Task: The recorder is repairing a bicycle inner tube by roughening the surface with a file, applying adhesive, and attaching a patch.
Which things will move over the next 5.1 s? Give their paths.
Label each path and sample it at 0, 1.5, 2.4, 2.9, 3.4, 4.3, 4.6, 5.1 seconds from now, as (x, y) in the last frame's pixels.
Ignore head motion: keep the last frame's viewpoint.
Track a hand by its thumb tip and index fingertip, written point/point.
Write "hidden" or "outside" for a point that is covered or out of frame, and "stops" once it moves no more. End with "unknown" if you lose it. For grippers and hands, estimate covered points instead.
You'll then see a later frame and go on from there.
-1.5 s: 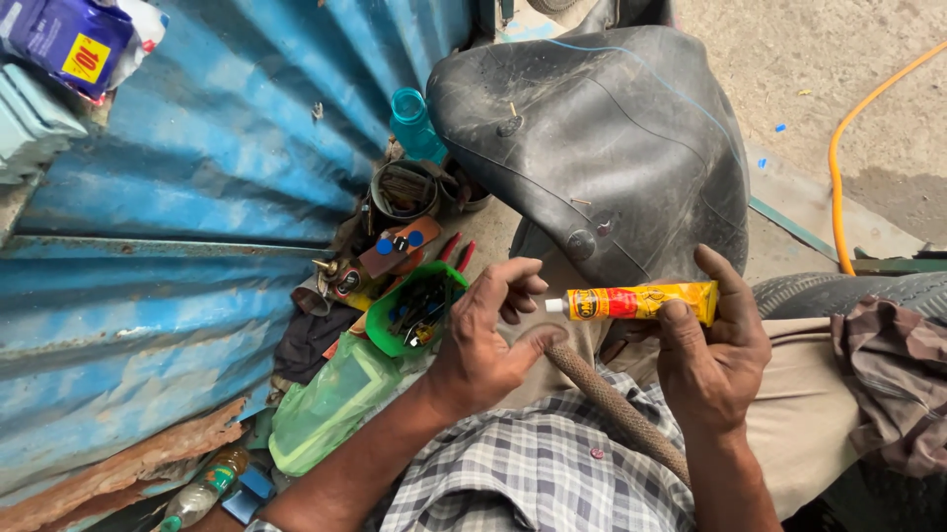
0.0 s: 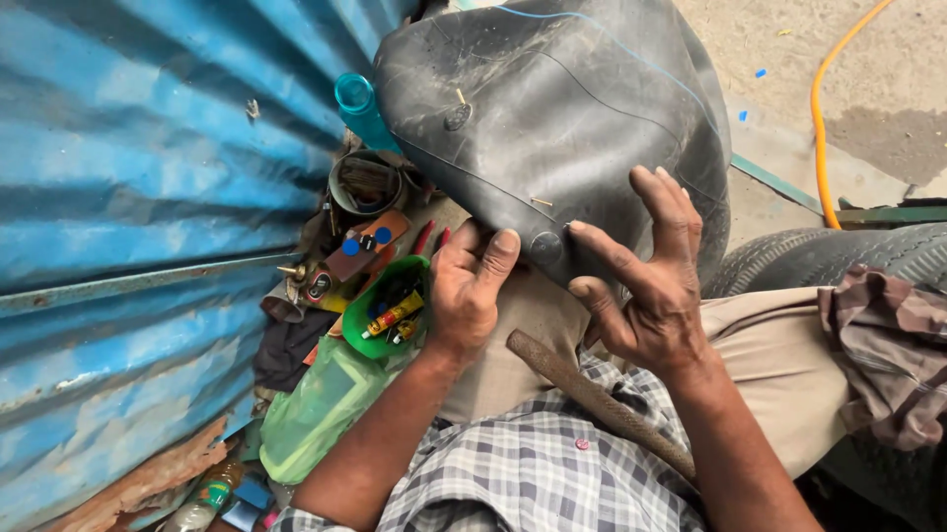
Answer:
right hand: (566, 281)/(577, 226) (558, 283)/(568, 228) (547, 279)/(568, 218) (554, 298)/(567, 245) (556, 279)/(575, 225) (550, 283)/(568, 223) (546, 286)/(569, 220) (556, 302)/(576, 246)

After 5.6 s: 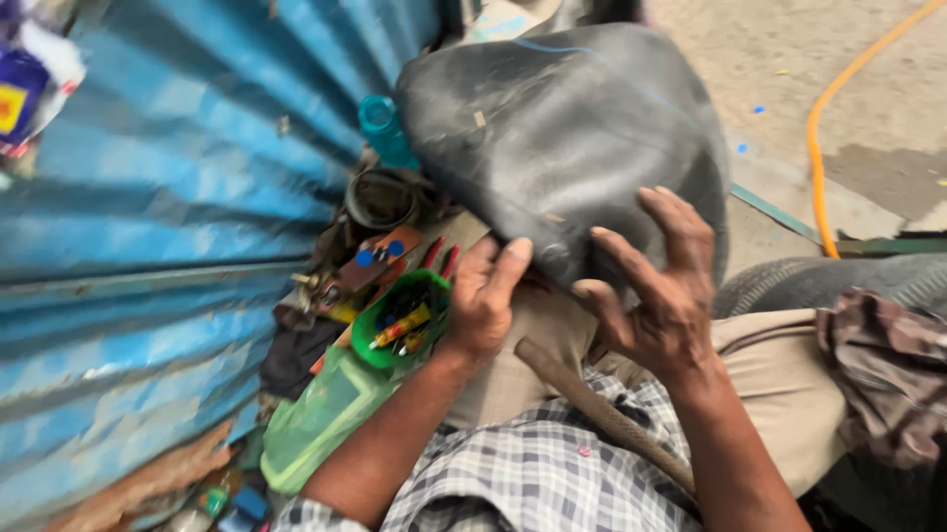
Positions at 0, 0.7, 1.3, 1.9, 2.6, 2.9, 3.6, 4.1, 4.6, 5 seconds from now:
round blue-backed repair patch: (364, 259) (360, 255) (421, 279) (640, 341) (645, 344) (643, 339) (644, 345) (645, 322) (649, 314) (639, 306)
left hand: (517, 244)/(543, 237) (367, 262)/(356, 243) (415, 276)/(413, 265) (611, 337)/(623, 326) (617, 339)/(630, 334) (626, 341)/(627, 337) (607, 344)/(619, 339) (626, 344)/(635, 322) (626, 338)/(638, 322) (618, 330)/(629, 314)
right hand: (567, 286)/(594, 233) (744, 302)/(763, 279) (665, 327)/(690, 290) (646, 361)/(675, 317) (657, 353)/(668, 296) (641, 354)/(673, 300) (640, 350)/(660, 307) (643, 342)/(655, 310) (645, 335)/(655, 309) (633, 325)/(643, 301)

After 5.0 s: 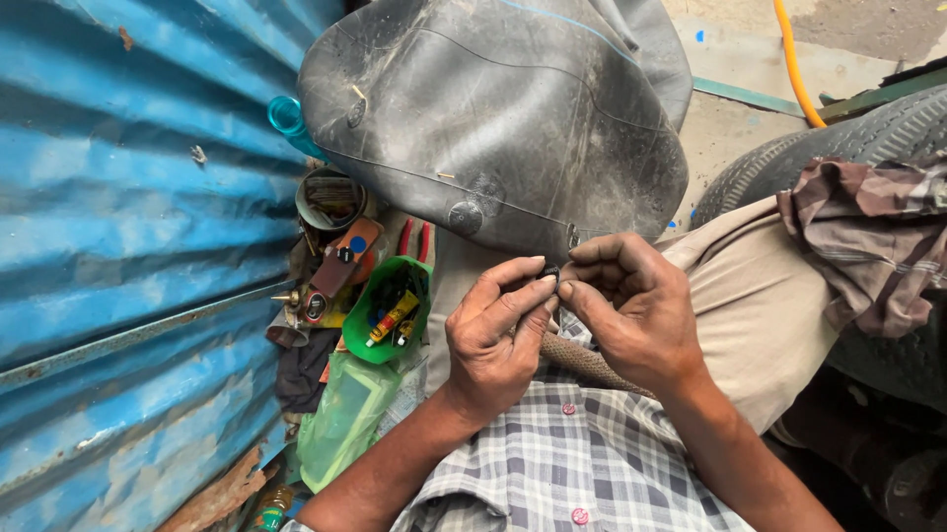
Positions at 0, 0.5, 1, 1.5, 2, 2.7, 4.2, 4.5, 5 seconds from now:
round blue-backed repair patch: (552, 273) (550, 271) (550, 270) (551, 271) (561, 283) (562, 281) (564, 306) (548, 299) (536, 298)
left hand: (551, 299)/(554, 281) (551, 297)/(554, 279) (549, 297)/(555, 278) (549, 297)/(555, 279) (550, 304)/(558, 284) (540, 287)/(552, 276) (550, 305)/(534, 278) (521, 297)/(503, 278) (515, 299)/(509, 274)
right hand: (571, 287)/(577, 259) (571, 285)/(577, 254) (570, 283)/(576, 252) (567, 284)/(573, 253) (569, 286)/(581, 260) (609, 288)/(622, 230) (579, 302)/(588, 257) (753, 198)/(846, 130) (551, 305)/(536, 305)

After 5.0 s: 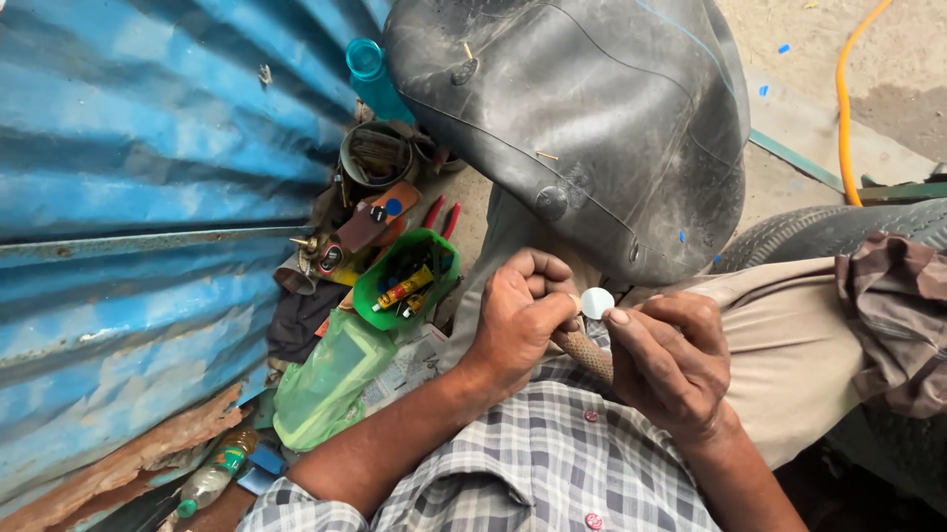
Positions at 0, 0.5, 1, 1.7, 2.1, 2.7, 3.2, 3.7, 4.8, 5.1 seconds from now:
black rubber inner tube: (577, 118) (573, 114) (576, 113) (577, 112) (573, 112) (576, 101) (580, 97) (582, 95) (580, 104) (582, 106)
round blue-backed repair patch: (596, 303) (629, 217) (594, 194) (586, 195) (581, 194) (574, 187) (575, 182) hidden hidden (564, 184)
left hand: (571, 299)/(567, 273) (542, 207)/(546, 198) (552, 210)/(554, 195) (551, 212)/(556, 197) (548, 215)/(551, 200) (545, 198)/(550, 186) (545, 191)/(547, 181) (556, 202)/(552, 172) (550, 201)/(557, 170) (553, 201)/(559, 162)
right hand: (617, 313)/(618, 307) (649, 220)/(679, 165) (622, 184)/(636, 129) (607, 185)/(619, 131) (591, 190)/(633, 115) (576, 193)/(610, 97) (568, 194)/(613, 95) (564, 171)/(609, 90) (558, 188)/(592, 111) (563, 170)/(590, 110)

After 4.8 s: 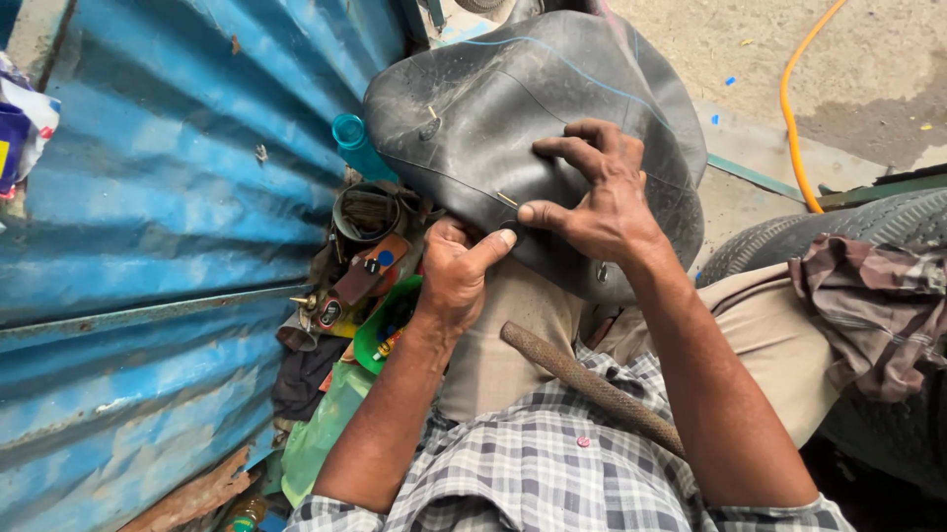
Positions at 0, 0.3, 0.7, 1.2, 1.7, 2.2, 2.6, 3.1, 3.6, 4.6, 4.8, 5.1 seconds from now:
black rubber inner tube: (539, 145) (544, 148) (544, 150) (570, 159) (559, 156) (550, 144) (566, 145) (579, 145) (541, 129) (541, 132) (548, 135) (546, 140)
round blue-backed repair patch: hidden (527, 218) (579, 244) stops
brown checked rag: (873, 313) (873, 313) (873, 313) (873, 313) (873, 313) (873, 313) (873, 313) (853, 277) (523, 154) (577, 209) (516, 316) (615, 222)
left hand: (510, 235)/(513, 208) (513, 235)/(514, 201) (459, 192)/(472, 200) (514, 222)/(517, 240) (530, 218)/(537, 230) (515, 207)/(531, 215) (525, 197)/(545, 201) (518, 198)/(526, 212) (491, 200)/(514, 201) (494, 206)/(520, 214) (499, 207)/(517, 229) (497, 209)/(521, 214)
right hand: (517, 223)/(540, 153) (522, 206)/(538, 153) (657, 109)/(683, 79) (726, 87)/(725, 112) (646, 65)/(652, 41) (660, 37)/(666, 57) (666, 45)/(669, 68) (840, 329)/(877, 289) (549, 182)/(541, 137) (548, 265)/(555, 218) (521, 394)/(496, 356) (618, 263)/(604, 220)

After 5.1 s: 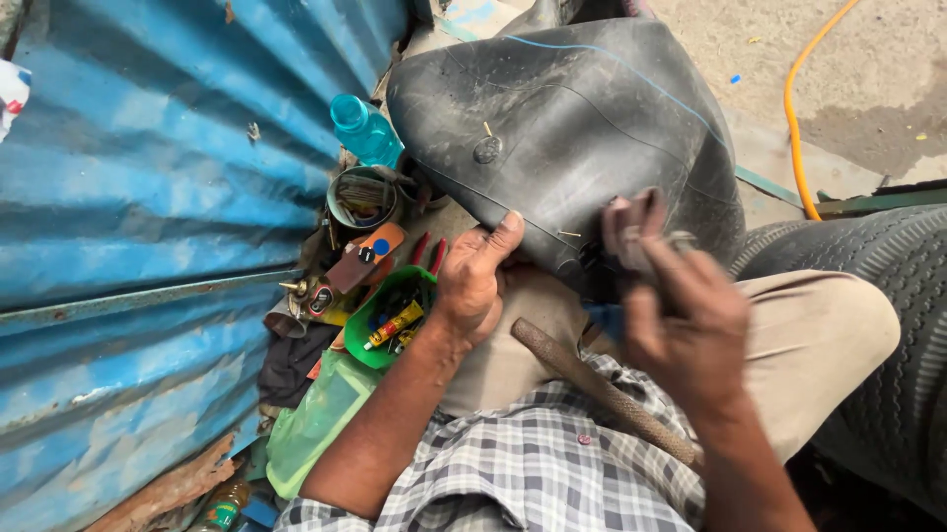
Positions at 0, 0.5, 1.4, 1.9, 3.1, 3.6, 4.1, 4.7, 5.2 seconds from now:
black rubber inner tube: (570, 151) (552, 158) (550, 161) (544, 156) (567, 156) (571, 155) (567, 144) stops
brown checked rag: (636, 244) (643, 161) (627, 108) (625, 100) (878, 330) (897, 316) (858, 312) stops
rusty metal file: (607, 395) (607, 395) (607, 395) (607, 395) (607, 395) (607, 395) (607, 395) (607, 395) (595, 373)
left hand: (512, 220)/(536, 226) (530, 252)/(542, 235) (538, 263)/(540, 240) (530, 257)/(535, 232) (530, 251)/(533, 222) (516, 265)/(517, 240) (452, 281)/(441, 257) (392, 304)/(385, 301) (469, 281)/(461, 255)
right hand: (638, 288)/(628, 243) (699, 179)/(682, 147) (614, 95)/(593, 102) (642, 122)/(621, 79) (909, 356)/(914, 332) (759, 289)/(777, 263) (576, 227)/(576, 221) (629, 333)/(635, 305) (635, 429)/(643, 384)

